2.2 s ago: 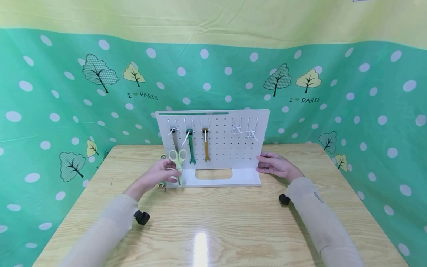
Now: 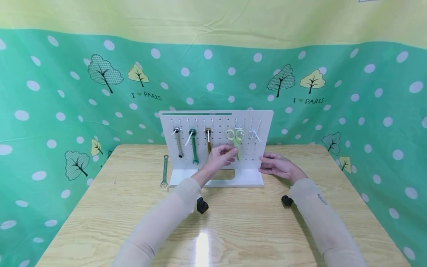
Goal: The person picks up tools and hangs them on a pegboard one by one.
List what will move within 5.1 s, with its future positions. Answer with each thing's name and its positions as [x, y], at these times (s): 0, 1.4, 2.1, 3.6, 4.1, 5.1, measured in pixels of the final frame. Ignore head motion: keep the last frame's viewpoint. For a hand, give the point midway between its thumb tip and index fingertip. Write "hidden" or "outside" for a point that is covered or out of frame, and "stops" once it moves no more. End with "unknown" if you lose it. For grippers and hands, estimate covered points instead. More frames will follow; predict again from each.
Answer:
silver combination wrench: [165, 171] [165, 171] [164, 172] [188, 177] [222, 170] [255, 163]
left hand: [235, 150] [158, 166] [161, 173] [186, 180] [220, 174] [255, 164]

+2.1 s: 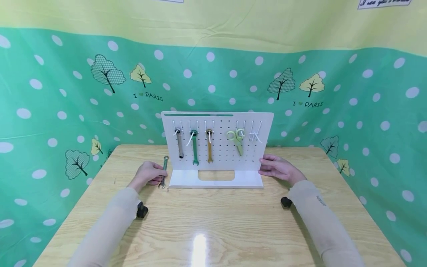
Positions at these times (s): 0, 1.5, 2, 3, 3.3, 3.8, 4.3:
silver combination wrench: [164, 172] [189, 178] [223, 171] [256, 164] [255, 163] [252, 157] [254, 155]
left hand: [161, 173] [186, 180] [221, 175] [256, 165] [255, 163] [253, 158] [254, 166]

